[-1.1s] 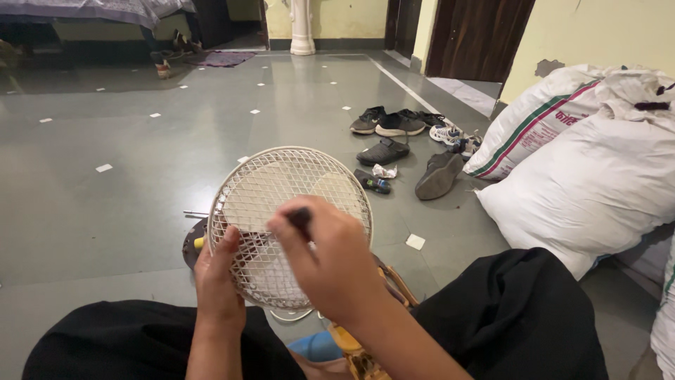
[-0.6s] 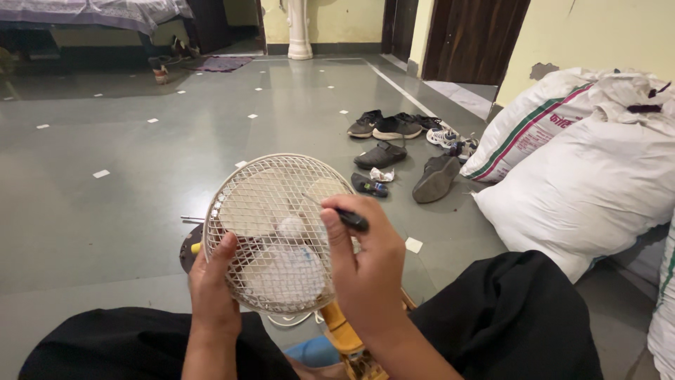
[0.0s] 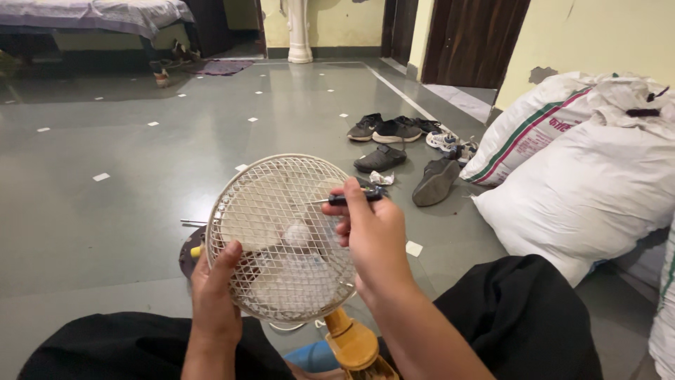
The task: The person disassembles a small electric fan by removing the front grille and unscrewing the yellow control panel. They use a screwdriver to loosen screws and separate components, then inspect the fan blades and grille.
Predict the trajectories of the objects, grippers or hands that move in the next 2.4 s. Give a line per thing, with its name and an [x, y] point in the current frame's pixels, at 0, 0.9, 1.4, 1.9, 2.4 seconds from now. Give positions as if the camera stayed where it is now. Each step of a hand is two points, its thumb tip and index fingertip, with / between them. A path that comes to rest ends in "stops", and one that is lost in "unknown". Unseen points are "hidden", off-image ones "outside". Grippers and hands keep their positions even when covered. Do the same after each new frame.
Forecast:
small electric fan with white grille and yellow base: [287, 240] [272, 255] [266, 254] stops
small black-handled screwdriver: [342, 198] [309, 212] [335, 223] [325, 231] [334, 228]
left hand: [233, 246]/[239, 231] [231, 212]/[242, 193] [220, 216]/[233, 197] [215, 220]/[225, 202] [214, 219]/[225, 202]
right hand: [351, 181]/[332, 194] [309, 200]/[296, 212] [335, 225]/[332, 216] [317, 235]/[319, 221] [339, 240]/[330, 220]

